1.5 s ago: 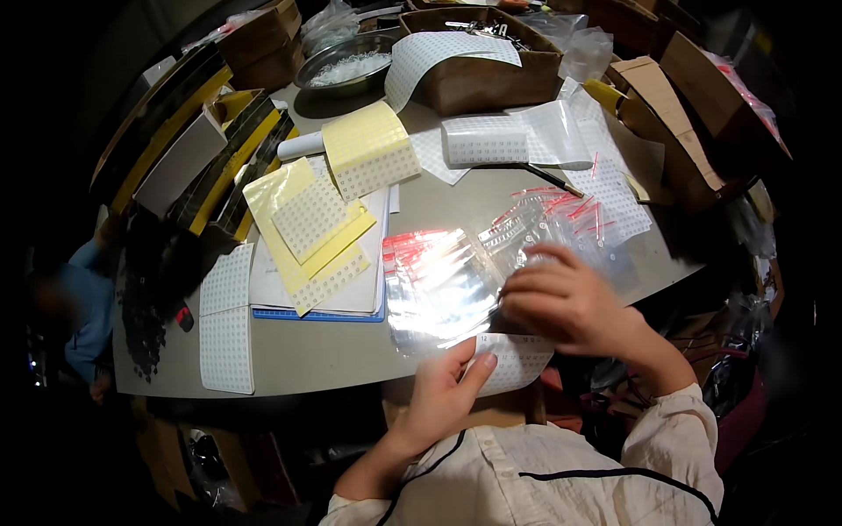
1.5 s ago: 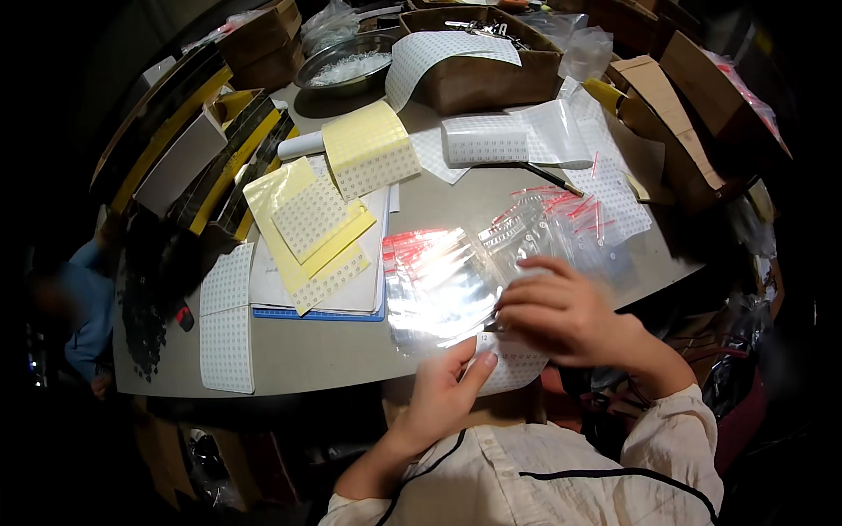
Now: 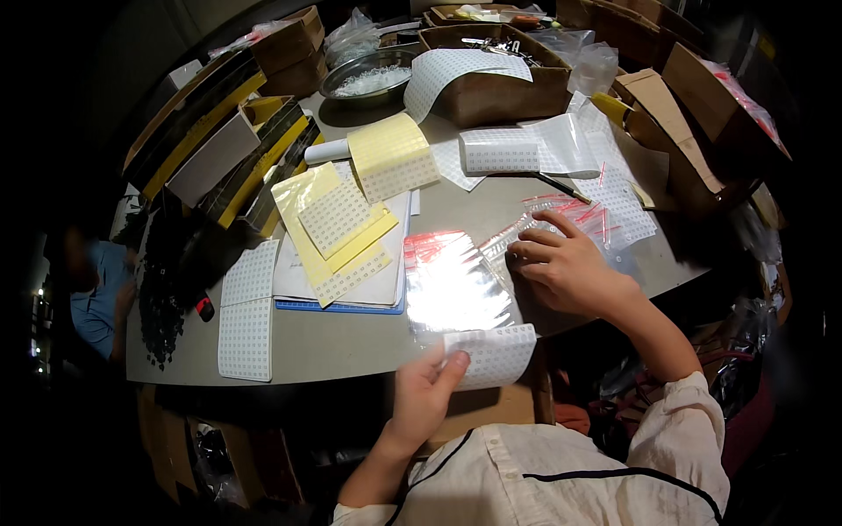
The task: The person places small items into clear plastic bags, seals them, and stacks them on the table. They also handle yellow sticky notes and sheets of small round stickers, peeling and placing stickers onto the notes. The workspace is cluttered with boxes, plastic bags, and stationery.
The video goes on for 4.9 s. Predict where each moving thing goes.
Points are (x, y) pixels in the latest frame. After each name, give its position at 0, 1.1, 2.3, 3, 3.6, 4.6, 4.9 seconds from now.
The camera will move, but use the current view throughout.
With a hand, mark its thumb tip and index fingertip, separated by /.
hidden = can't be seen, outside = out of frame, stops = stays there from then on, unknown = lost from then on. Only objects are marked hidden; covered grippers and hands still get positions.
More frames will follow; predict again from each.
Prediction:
white sticker sheet: (489, 356) (495, 366) (501, 359) (504, 359) (506, 354) (517, 353) (514, 354)
left hand: (465, 357)/(476, 341) (487, 362)/(489, 343) (494, 361)/(494, 347) (495, 364)/(500, 351) stops
right hand: (533, 280)/(518, 267) (514, 353)/(503, 338) (523, 276)/(520, 265) (536, 294)/(527, 272) (553, 320)/(550, 306) (563, 269)/(564, 260) (554, 274)/(555, 267)

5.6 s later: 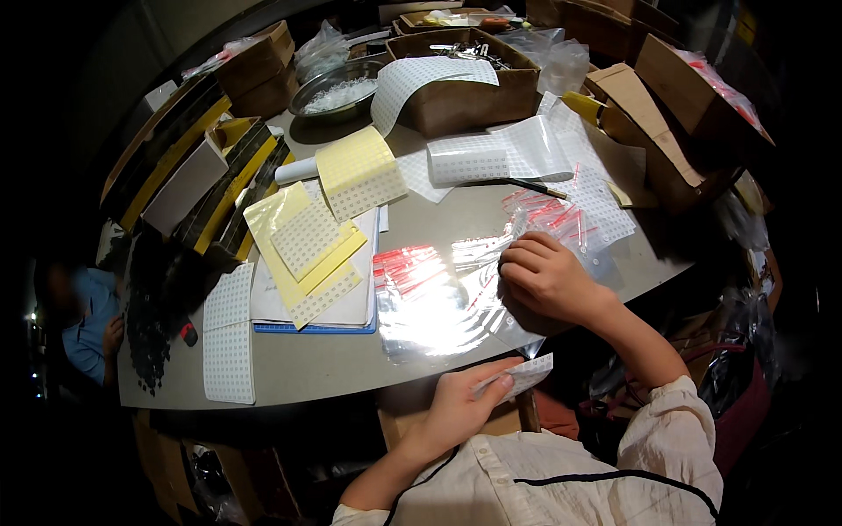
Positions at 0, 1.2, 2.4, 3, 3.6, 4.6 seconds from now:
white sticker sheet: (521, 376) (486, 372) (466, 369) stops
left hand: (509, 379)/(516, 362) (473, 373)/(481, 351) (446, 378)/(452, 356) stops
right hand: (515, 283)/(511, 273) (515, 346)/(507, 338) (512, 284)/(489, 256) (525, 286)/(489, 254) (495, 350)/(485, 336) (467, 330)/(462, 315)

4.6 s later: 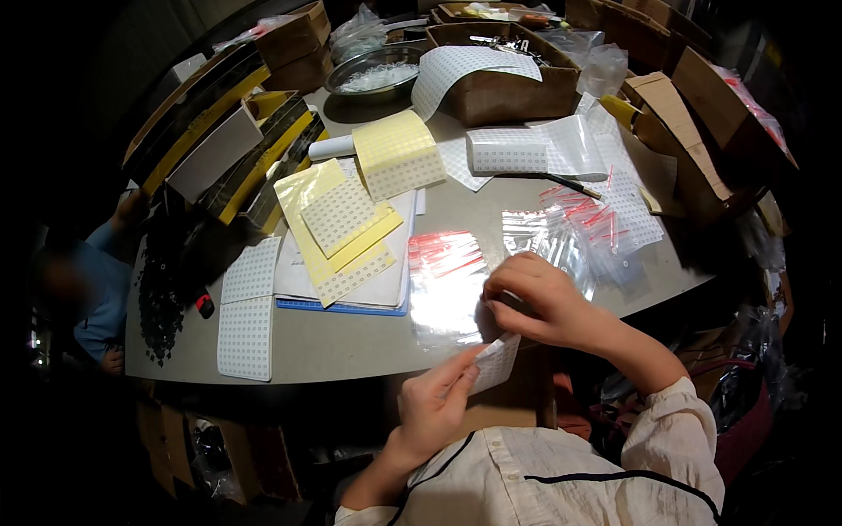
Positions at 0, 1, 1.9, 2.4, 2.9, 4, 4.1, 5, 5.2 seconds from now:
white sticker sheet: (492, 364) (496, 368) (549, 350) (531, 364) (506, 337) (331, 337) (334, 355) (314, 343) (317, 343)
left hand: (475, 369)/(481, 347) (478, 375)/(482, 355) (531, 348)/(543, 336) (515, 357)/(523, 343) (475, 349)/(485, 322) (234, 330)/(222, 319) (245, 320)/(240, 310) (285, 327)/(265, 297) (285, 328)/(266, 303)
right hand: (500, 319)/(496, 303) (541, 351)/(533, 337) (561, 271)/(560, 260) (516, 299)/(513, 285) (550, 316)/(534, 290) (336, 325)/(315, 285) (345, 340)/(315, 308) (301, 296)/(279, 276) (270, 285)/(258, 277)

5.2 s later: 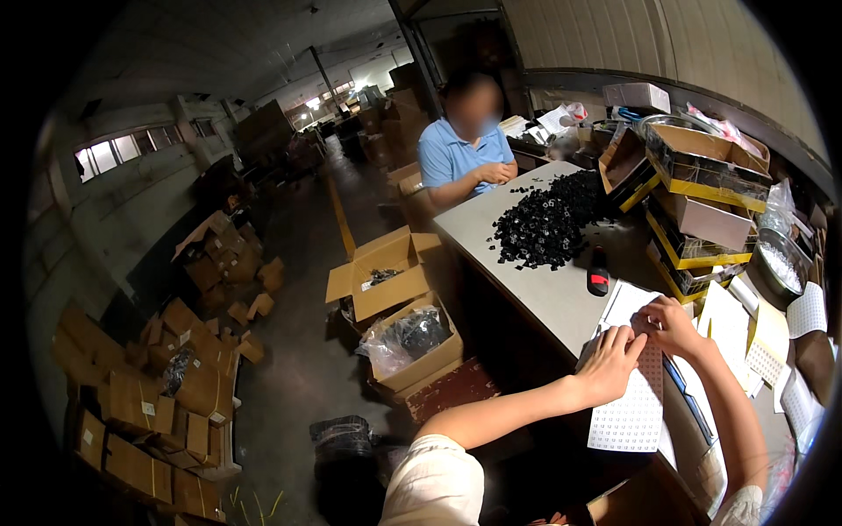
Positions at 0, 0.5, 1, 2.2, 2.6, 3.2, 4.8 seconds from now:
white sticker sheet: (629, 394) (609, 397) (616, 386) (619, 350) (624, 332) (626, 330) (619, 325)
left hand: (629, 364)/(640, 338) (607, 355)/(622, 329) (616, 353)/(621, 323) (622, 361)/(615, 304) (612, 422)/(636, 372) (614, 418)/(633, 364) (702, 341)/(703, 303)
right hand: (645, 328)/(640, 314) (614, 317)/(631, 321) (602, 309)/(618, 310) (644, 299)/(649, 284) (643, 298)/(647, 286) (646, 346)/(643, 320) unknown

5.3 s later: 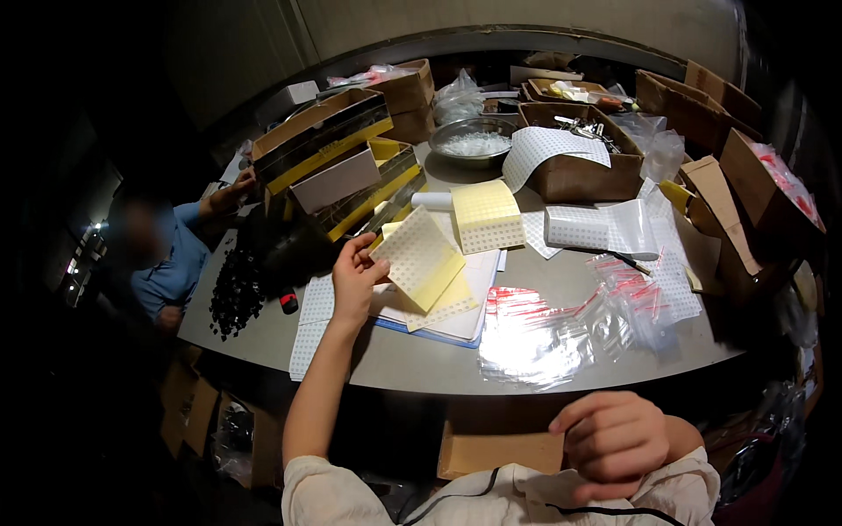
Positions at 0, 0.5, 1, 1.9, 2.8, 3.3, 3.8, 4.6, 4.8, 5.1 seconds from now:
yellow-backed number sticker sheet: (418, 258) (481, 369) (521, 374) (552, 362) (520, 391) (503, 407) (501, 427) (505, 459) (504, 453) (479, 458)
left hand: (388, 262)/(375, 237) (424, 355)/(395, 290) (471, 376)/(448, 322) (497, 426)/(496, 407) (510, 443)/(514, 422) (500, 460)/(511, 438) (492, 464)/(505, 441) (495, 449)/(489, 419) (483, 432)/(489, 420) (485, 430)/(489, 414)
right hand: (571, 481)/(584, 472) (551, 376)/(558, 330) (563, 401)/(586, 343) (580, 398)/(607, 357) (554, 425)/(581, 370) (508, 454)/(504, 413) (517, 451)/(512, 430) (522, 440)/(520, 428) (528, 429)/(529, 418) (528, 415)/(533, 402)

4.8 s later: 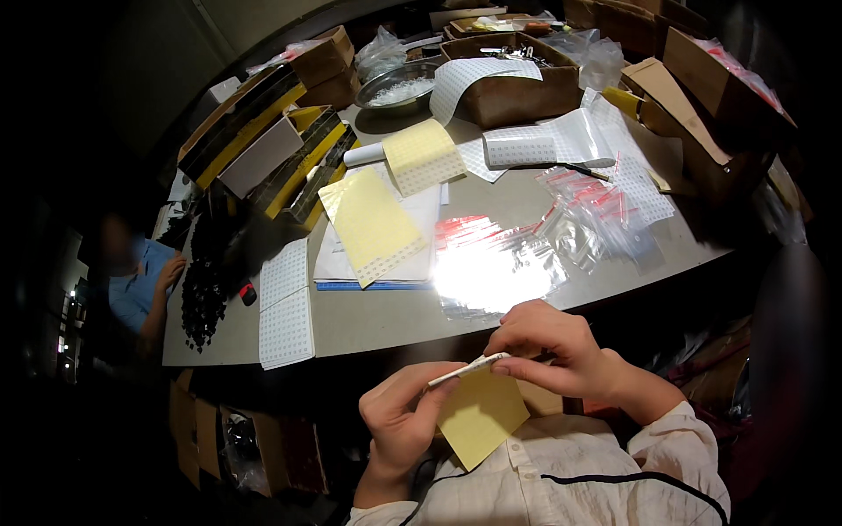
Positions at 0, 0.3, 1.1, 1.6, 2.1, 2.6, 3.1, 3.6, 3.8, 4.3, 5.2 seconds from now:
yellow-backed number sticker sheet: (479, 401) (457, 412) (423, 386) (394, 404) (394, 434) (420, 413) (443, 380) (488, 370) (512, 388) (486, 390) (503, 360)
stack of clear red-striped zip bags: (487, 267) (487, 267) (487, 267) (487, 267) (487, 267) (487, 267) (487, 267) (487, 267) (485, 273) (485, 267) (460, 256)
left hand: (452, 382)/(454, 367) (455, 380)/(452, 361) (397, 404)/(390, 392) (391, 422)/(379, 408) (394, 438)/(391, 424) (411, 379)/(413, 368) (422, 356)/(424, 348) (464, 370)/(469, 358) (502, 377)/(501, 368) (458, 375)/(456, 371) (476, 348)/(472, 342)
right hand: (502, 370)/(499, 357) (500, 354)/(500, 338) (435, 369)/(426, 365) (428, 376)/(417, 375) (416, 390)/(396, 396) (465, 374)/(444, 359) (548, 289)/(549, 275) (561, 275)/(577, 256) (563, 294)/(584, 273) (567, 312)/(571, 291) (503, 289)/(495, 268)

